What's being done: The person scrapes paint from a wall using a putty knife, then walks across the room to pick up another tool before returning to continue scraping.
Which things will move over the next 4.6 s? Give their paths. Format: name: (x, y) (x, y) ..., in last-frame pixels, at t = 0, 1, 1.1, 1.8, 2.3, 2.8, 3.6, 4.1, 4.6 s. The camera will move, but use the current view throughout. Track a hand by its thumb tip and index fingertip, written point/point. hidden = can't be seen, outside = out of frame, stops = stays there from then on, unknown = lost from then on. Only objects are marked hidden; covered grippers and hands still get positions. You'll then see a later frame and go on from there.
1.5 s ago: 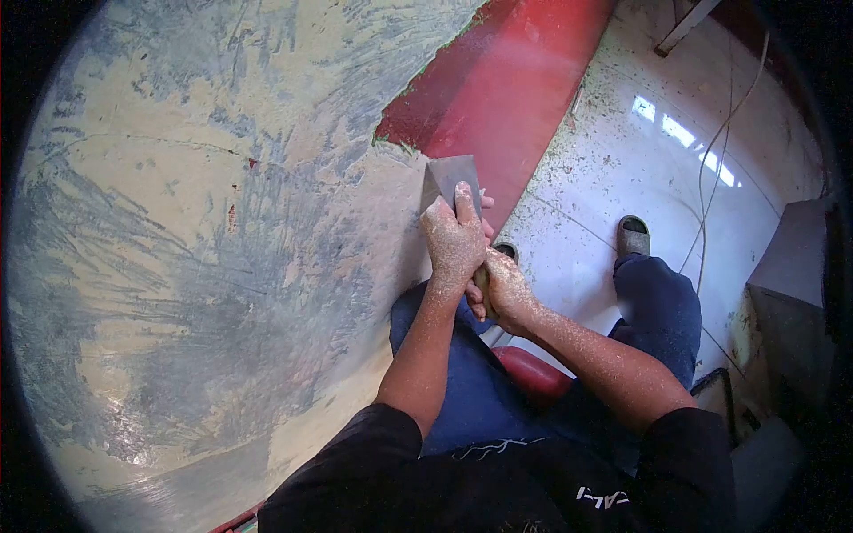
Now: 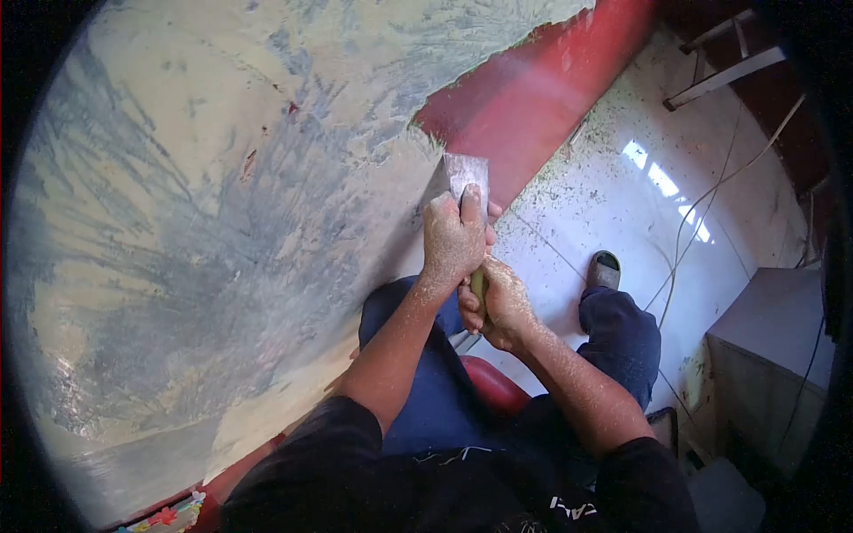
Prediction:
left hand: (476, 180)/(496, 212) (472, 180)/(491, 207) (472, 183)/(491, 212) (480, 177)/(498, 205) (482, 174)/(499, 195) (484, 176)/(497, 190) (491, 168)/(505, 179) stops

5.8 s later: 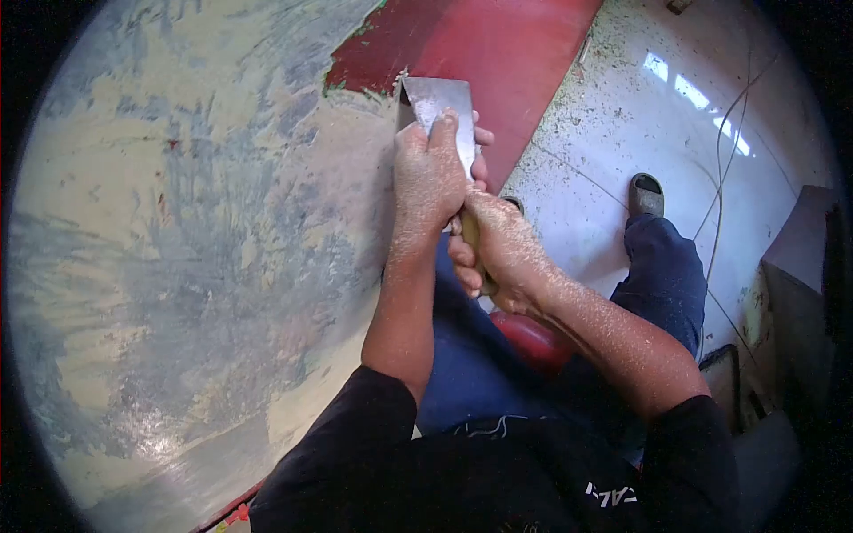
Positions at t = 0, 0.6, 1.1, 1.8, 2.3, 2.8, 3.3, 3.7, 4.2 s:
putty knife with yellow-green handle: (454, 180) (462, 191) (467, 184) (612, 141) (603, 144) (438, 176) (612, 93) (527, 123) (475, 137)
left hand: (448, 125)/(473, 134) (450, 120)/(475, 131) (455, 118)/(483, 120) (476, 130)/(387, 111) (532, 136)/(530, 127) (605, 319)/(601, 318) (561, 160)/(554, 156) (487, 58)/(536, 66) (452, 81)/(501, 99)
right hand: (466, 192)/(452, 233) (467, 197)/(454, 236) (476, 194)/(461, 235) (615, 147)/(595, 179) (604, 152)/(591, 169) (443, 170)/(444, 204) (615, 88)/(600, 108) (540, 129)/(525, 131) (494, 156)/(493, 188)

